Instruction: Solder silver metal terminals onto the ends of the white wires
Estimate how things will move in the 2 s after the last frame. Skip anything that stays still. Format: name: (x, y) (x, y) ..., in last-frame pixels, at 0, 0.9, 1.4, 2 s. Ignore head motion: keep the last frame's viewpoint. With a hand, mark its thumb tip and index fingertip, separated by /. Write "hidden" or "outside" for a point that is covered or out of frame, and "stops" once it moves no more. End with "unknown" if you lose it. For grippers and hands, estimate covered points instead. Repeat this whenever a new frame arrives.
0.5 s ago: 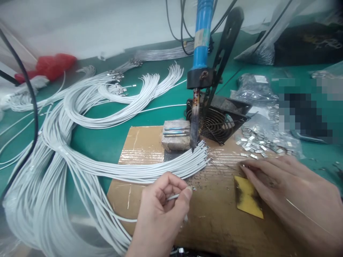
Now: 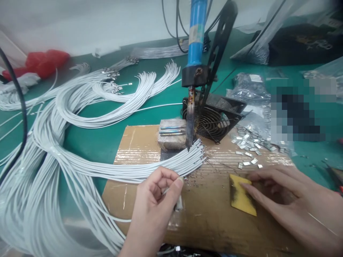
yellow cleaning sponge: (242, 194) (188, 162) (189, 162) (193, 171)
single white wire: (120, 220) (118, 203) (120, 204) (122, 206)
thin solder wire: (320, 223) (235, 189) (236, 195) (244, 195)
left hand: (187, 176)/(181, 187) (182, 163)/(183, 159) (186, 163)/(182, 157) (186, 168)/(183, 161)
right hand: (242, 180)/(252, 179) (202, 166)/(203, 160) (204, 163)/(202, 160) (206, 169)/(203, 166)

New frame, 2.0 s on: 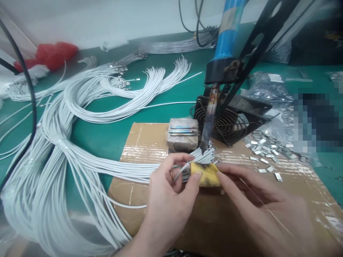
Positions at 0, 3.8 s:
yellow cleaning sponge: (205, 175) (220, 205)
thin solder wire: (265, 207) (274, 220)
left hand: (198, 172)/(195, 164) (210, 194)/(205, 202)
right hand: (220, 174)/(216, 170) (219, 187)/(218, 194)

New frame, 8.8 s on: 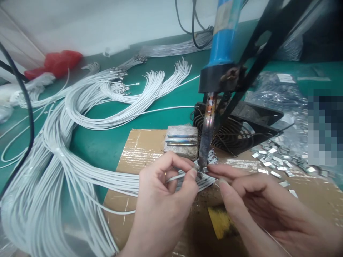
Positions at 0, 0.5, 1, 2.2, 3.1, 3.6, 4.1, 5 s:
single white wire: (121, 213) (121, 213) (122, 214) (123, 214) (122, 214) (121, 221) (119, 242) (122, 239)
thin solder wire: hidden hidden (266, 234) (267, 237) (262, 232) (267, 239) outside outside
silver metal terminal: (204, 171) (205, 172) (204, 172) (205, 173) (205, 173) (204, 178) (214, 209) (204, 192)
left hand: (200, 171)/(197, 177) (198, 171)/(195, 179) (200, 171)/(198, 180) (197, 174)/(198, 181) (198, 175)/(199, 183) (199, 180)/(199, 188) (206, 211)/(204, 222) (198, 195)/(195, 203)

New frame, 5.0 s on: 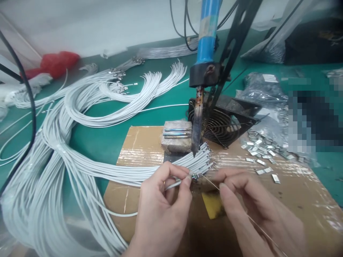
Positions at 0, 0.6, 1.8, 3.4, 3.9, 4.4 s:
single white wire: (124, 215) (127, 198) (126, 198) hidden hidden hidden
thin solder wire: (252, 221) (241, 200) (242, 202) hidden hidden hidden
silver metal terminal: (197, 176) (197, 158) (197, 158) hidden hidden hidden
left hand: (191, 179)/(189, 185) (191, 161)/(191, 167) (190, 161)/(190, 166) unknown
right hand: (223, 184)/(224, 202) (214, 171)/(216, 187) (213, 172)/(213, 186) unknown

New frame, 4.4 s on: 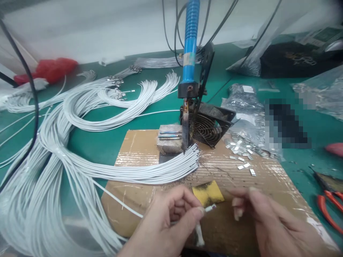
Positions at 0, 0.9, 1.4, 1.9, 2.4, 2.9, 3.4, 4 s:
single white wire: (122, 203) (122, 206) (121, 208) (121, 211) (121, 209) (121, 209) (123, 209) (124, 212)
thin solder wire: hidden (238, 222) (241, 218) (251, 217) (246, 222) (253, 224) (244, 235) (243, 239)
left hand: (209, 205)/(202, 220) (207, 194)/(192, 215) (208, 200)/(189, 219) (208, 196)/(189, 216) (207, 198)/(188, 218) (208, 200)/(187, 221) (209, 202)/(190, 222) (215, 208)/(191, 226)
right hand: (245, 191)/(234, 199) (208, 197)/(201, 193) (208, 202)/(203, 201) (216, 193)/(213, 210) (209, 197)/(204, 197) (217, 197)/(214, 199) (206, 206)/(199, 212) (199, 197)/(218, 231)

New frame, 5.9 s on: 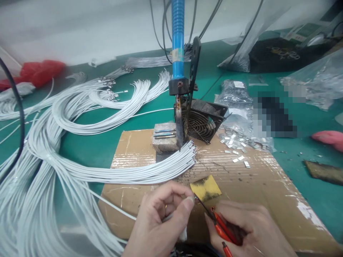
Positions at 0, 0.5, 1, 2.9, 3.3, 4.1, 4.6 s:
single white wire: (118, 209) (116, 209) (117, 206) (119, 201) (123, 201) (118, 204) (118, 203)
thin solder wire: hidden hidden hidden (233, 216) (230, 209) (226, 208) (239, 189)
left hand: (206, 198)/(194, 207) (198, 186)/(192, 203) (192, 180)/(185, 203) (201, 182)/(187, 193) (201, 191)/(191, 198) (191, 180)/(183, 184) (191, 182)/(183, 186)

